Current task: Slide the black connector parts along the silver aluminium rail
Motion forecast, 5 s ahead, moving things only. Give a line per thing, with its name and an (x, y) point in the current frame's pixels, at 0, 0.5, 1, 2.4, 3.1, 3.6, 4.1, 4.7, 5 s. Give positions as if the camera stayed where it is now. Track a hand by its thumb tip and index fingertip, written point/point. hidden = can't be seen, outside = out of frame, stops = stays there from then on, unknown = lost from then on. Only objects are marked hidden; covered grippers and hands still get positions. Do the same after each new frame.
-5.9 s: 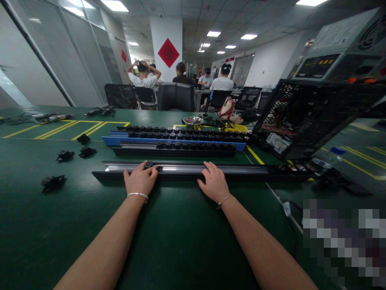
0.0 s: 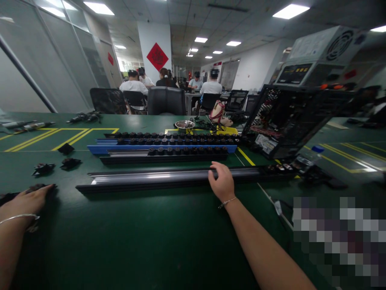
black socket connector: (271, 168) (271, 170) (265, 170) (256, 170) (248, 170) (238, 171) (232, 172) (224, 172) (224, 172)
right hand: (213, 172)/(211, 168) (262, 171)/(272, 166) (260, 172)/(267, 167) (250, 170)/(257, 167) (242, 170)/(248, 171) (233, 170)/(239, 172) (227, 170)/(233, 173) (219, 170)/(226, 173) (218, 170)/(225, 173)

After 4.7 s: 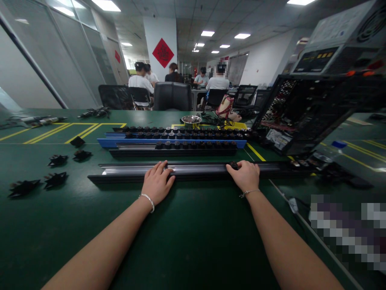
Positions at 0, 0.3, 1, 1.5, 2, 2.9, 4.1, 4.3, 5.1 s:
black socket connector: (235, 166) (234, 166) (229, 165) (227, 166) (222, 166) (211, 167) (202, 168) (200, 167) (198, 168)
right hand: (228, 165)/(235, 168) (227, 165)/(234, 168) (222, 165)/(230, 169) (220, 166)/(228, 169) (217, 167)/(224, 169) (212, 170)/(213, 168) (204, 174)/(204, 167) (203, 176)/(203, 167) (203, 178)/(204, 169)

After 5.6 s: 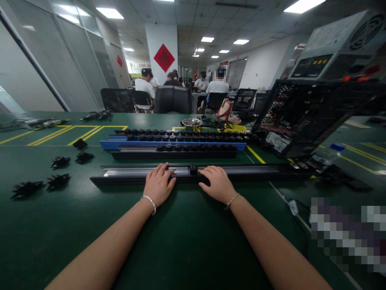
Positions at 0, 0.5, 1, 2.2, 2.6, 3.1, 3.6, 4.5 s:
black socket connector: (193, 170) (190, 170) (185, 170) (177, 169) (177, 170) (174, 169) (169, 169) (163, 168)
left hand: (174, 178)/(174, 172) (176, 183)/(180, 171) (178, 188)/(187, 173) (181, 186)/(182, 170) (184, 189)/(185, 171) (181, 186)/(180, 170) (178, 185)/(174, 170) (173, 177)/(171, 169)

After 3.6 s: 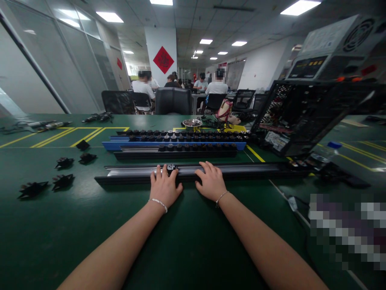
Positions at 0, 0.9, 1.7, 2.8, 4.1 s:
black socket connector: (171, 168) (166, 168) (157, 167) (148, 167) (140, 167)
left hand: (180, 184)/(176, 169) (175, 176)/(173, 168) (163, 173)/(165, 169) (154, 170)/(157, 167) (147, 168)/(149, 166)

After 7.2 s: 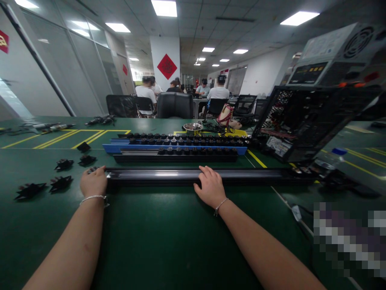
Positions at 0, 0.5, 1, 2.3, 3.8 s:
black socket connector: (297, 171) (297, 171) (297, 171) (291, 172) (282, 171)
right hand: (196, 183)/(198, 179) (196, 183)/(198, 180) (196, 184)/(197, 179) (280, 173)/(299, 171) (275, 173)/(287, 169)

